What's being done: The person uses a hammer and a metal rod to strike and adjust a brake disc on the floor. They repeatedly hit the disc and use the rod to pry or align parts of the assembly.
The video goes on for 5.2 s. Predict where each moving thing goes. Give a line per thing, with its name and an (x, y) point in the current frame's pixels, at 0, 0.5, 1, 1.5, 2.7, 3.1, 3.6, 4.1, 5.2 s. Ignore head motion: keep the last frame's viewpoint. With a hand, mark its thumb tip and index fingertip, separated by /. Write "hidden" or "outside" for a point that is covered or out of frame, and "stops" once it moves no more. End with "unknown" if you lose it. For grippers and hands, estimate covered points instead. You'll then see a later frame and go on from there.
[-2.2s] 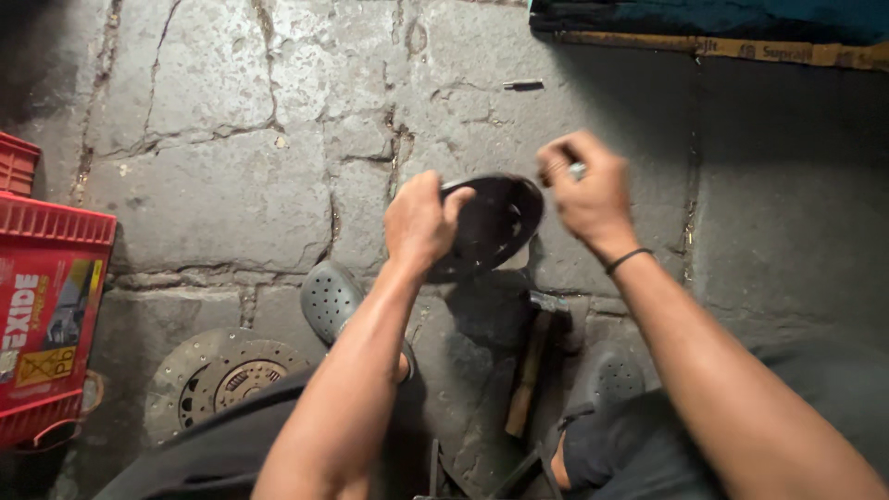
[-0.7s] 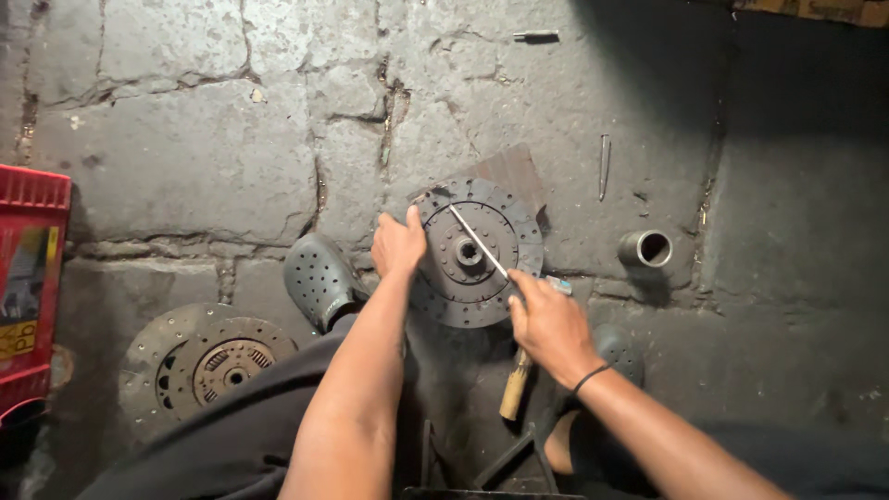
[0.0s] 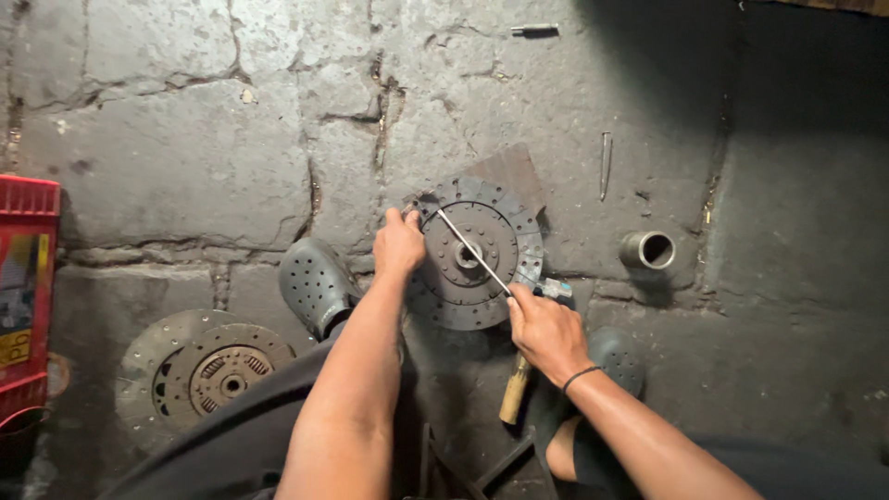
dark clutch disc: (469, 254) (489, 261) stops
long screwdriver (metal rod): (485, 265) (497, 263) (497, 260) (495, 281) (484, 265) (505, 242) (492, 262) (498, 259) (525, 302)
left hand: (414, 213)/(399, 223) (427, 223)/(409, 233) (432, 221)/(417, 228) (433, 220)/(418, 226) (447, 246)/(413, 233) (451, 246)/(414, 234) (448, 248)/(407, 235) (454, 235)/(425, 204) (460, 224)/(417, 209)
right hand: (509, 298)/(510, 291) (521, 296)/(530, 296) (522, 280)/(533, 285) (516, 304)/(525, 308) (501, 286)/(511, 305) (530, 245)/(552, 264) (513, 277)/(531, 285) (511, 274)/(531, 282) (547, 311)/(556, 312)

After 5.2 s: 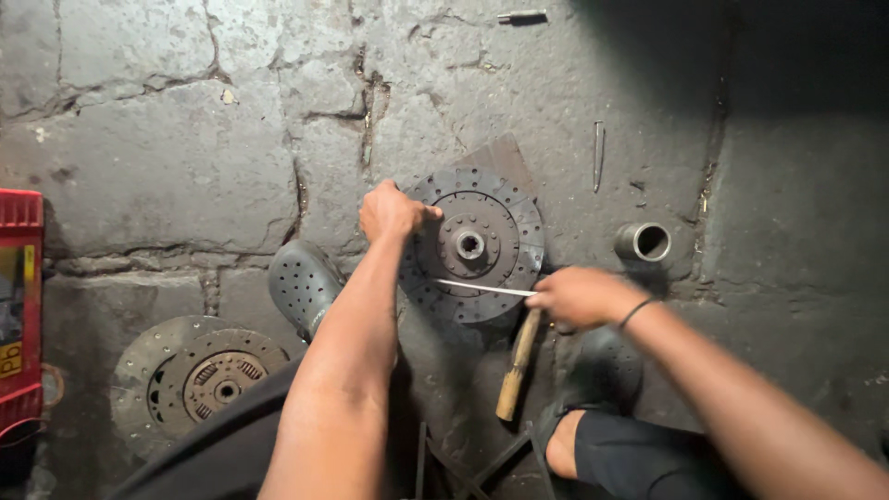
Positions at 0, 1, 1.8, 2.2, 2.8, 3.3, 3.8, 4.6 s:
dark clutch disc: (469, 246) (466, 235) (491, 210) (495, 191) (484, 150) (488, 128) (489, 150) (488, 117)
long screwdriver (metal rod): (506, 290) (568, 183) (639, 163) (639, 163) (639, 163) (639, 163) (639, 163) (583, 158)
left hand: (439, 213)/(395, 199) (437, 205)/(389, 197) (475, 213)/(437, 197) (473, 195)/(443, 191) (482, 150)/(459, 148) (491, 126)/(460, 104) (493, 158)/(469, 98) (480, 135)/(471, 119)
right hand: (529, 297)/(540, 297) (527, 222)/(561, 217) (525, 205)/(552, 196) (529, 199)/(565, 198) (505, 142)/(537, 144) (503, 95)/(520, 104) (549, 90)/(541, 96) (585, 153)/(592, 144)

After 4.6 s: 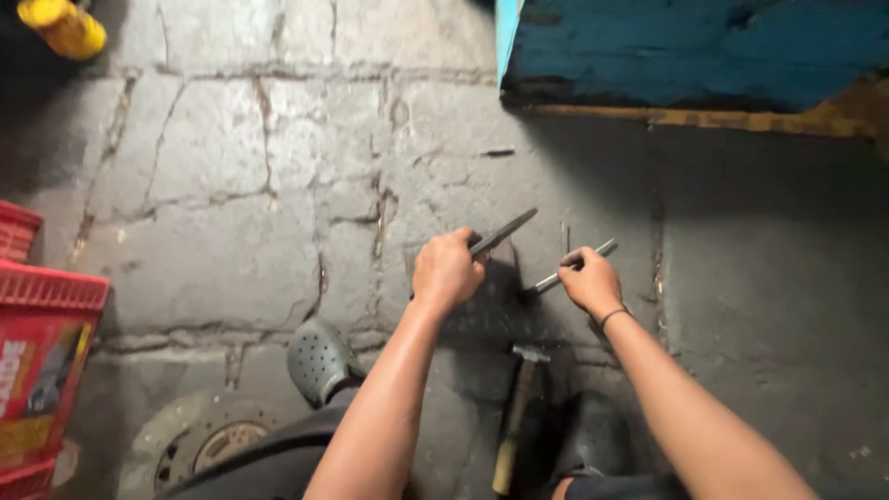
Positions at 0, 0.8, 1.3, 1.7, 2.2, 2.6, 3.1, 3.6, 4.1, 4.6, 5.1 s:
long screwdriver (metal rod): (560, 275) (587, 281) (624, 198) (571, 208) (545, 205) (541, 207) (531, 193) (528, 193) (529, 186) (526, 149) (543, 150)
left hand: (481, 254)/(474, 245) (471, 254)/(456, 248) (494, 250)/(475, 233) (498, 250)/(483, 234) (499, 248)/(481, 232) (497, 245)/(479, 230) (494, 243)/(477, 228) (505, 241)/(481, 227) (533, 194)/(514, 203) (518, 188)/(506, 197) (526, 190)/(511, 203)
right hand: (564, 274)/(568, 269) (545, 308)/(539, 300) (667, 159)/(678, 151) (633, 124)/(660, 114) (608, 106)/(624, 117) (599, 109)/(609, 117) (596, 94)/(600, 104) (572, 100)/(588, 105) (548, 93)/(581, 94) outside/(542, 57) (521, 23)/(537, 28)

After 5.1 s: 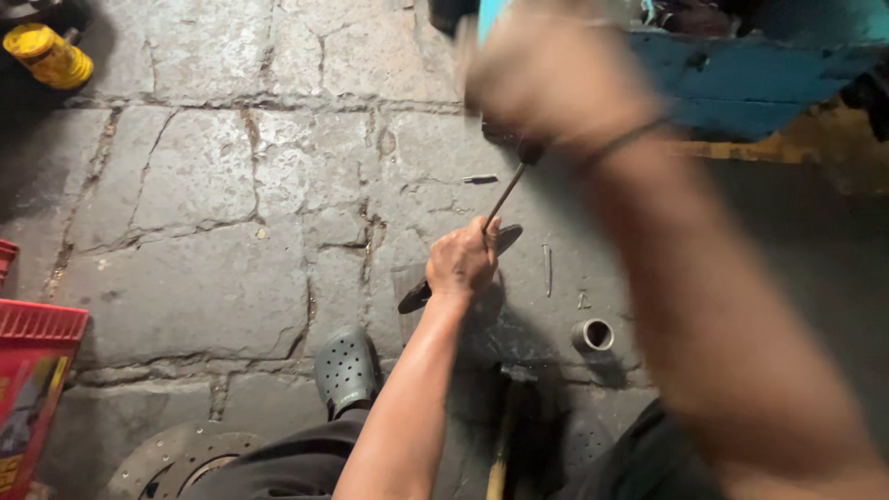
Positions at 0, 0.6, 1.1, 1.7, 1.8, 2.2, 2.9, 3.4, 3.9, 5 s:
dark clutch disc: (465, 265) (462, 269) (466, 267) (464, 264) (461, 265) (431, 264) (476, 262) (484, 299) (479, 270) (484, 272)
long screwdriver (metal rod): (513, 182) (515, 190) (510, 184) (486, 223) (488, 222) (457, 237) (527, 213) (540, 255) (559, 250) (558, 255)
left hand: (497, 222)/(484, 235) (491, 226)/(478, 236) (483, 225)/(472, 234) (454, 275)/(441, 264) (452, 273)/(437, 265) (414, 253)/(394, 254) (470, 270)/(454, 266) (484, 299)/(470, 287) (488, 286)/(461, 276) (493, 284)/(467, 274)
right hand: (489, 84)/(501, 88) (478, 81)/(482, 130) (520, 69)/(527, 72) (492, 216)/(519, 203) (517, 203)/(524, 196) (481, 241)/(475, 235) (556, 193)/(555, 194) (553, 234)/(555, 231) (590, 254)/(588, 242) (595, 252)/(596, 241)

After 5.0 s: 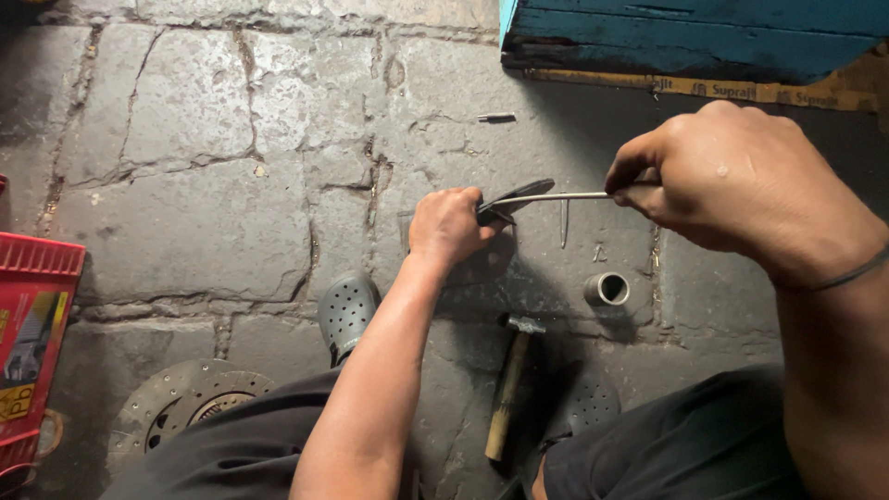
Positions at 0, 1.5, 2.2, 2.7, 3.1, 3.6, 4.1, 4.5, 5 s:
dark clutch disc: (490, 212) (501, 191) (502, 184) (484, 197) (493, 200) (466, 193) (485, 195) (465, 199) (478, 199)
long screwdriver (metal rod): (576, 196) (490, 170) (496, 156) (485, 179) (513, 187) (490, 174) (491, 145) (481, 159) (517, 176)
left hand: (499, 227)/(472, 214) (500, 178)/(485, 185) (499, 171)/(483, 183) (508, 213)/(484, 180) (506, 215)/(477, 204) (504, 182)/(453, 177) (512, 210)/(464, 198) (441, 170)/(441, 186) (473, 175)/(460, 190)
right hand: (623, 193)/(624, 180) (377, 58)/(454, 92) (424, 2)/(499, 78) (519, 167)/(534, 142) (575, 184)/(579, 178) (526, 173)/(532, 187) (512, 94)/(512, 94) (521, 155)/(523, 165) (561, 179)/(558, 188)

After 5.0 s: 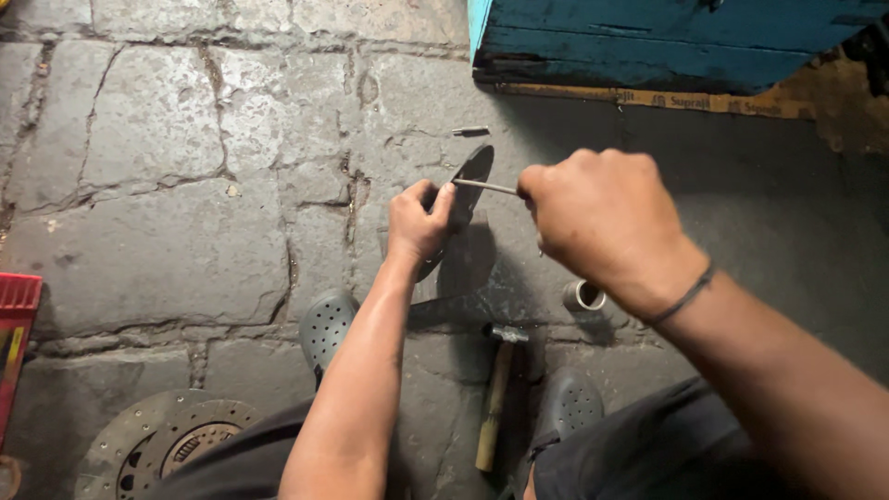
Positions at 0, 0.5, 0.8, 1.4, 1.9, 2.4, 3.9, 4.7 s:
dark clutch disc: (457, 208) (471, 210) (474, 218) (475, 204) (453, 217) (457, 212) (477, 224) (478, 229)
long screwdriver (metal rod): (500, 189) (508, 177) (510, 165) (494, 169) (483, 170) (492, 139) (541, 186) (551, 207)
left hand: (452, 185)/(439, 200) (479, 208)/(457, 217) (482, 224)/(460, 228) (465, 203)/(449, 212) (490, 170)/(481, 182) (471, 164)/(463, 189) (471, 227)/(450, 162) (473, 216)/(464, 170)
right hand: (544, 192)/(540, 200) (554, 121)/(547, 124) (529, 133)/(549, 136) (528, 119)/(519, 117) (499, 130)/(504, 107) (456, 88)/(488, 78) (561, 198)/(570, 186) (574, 220)/(582, 214)

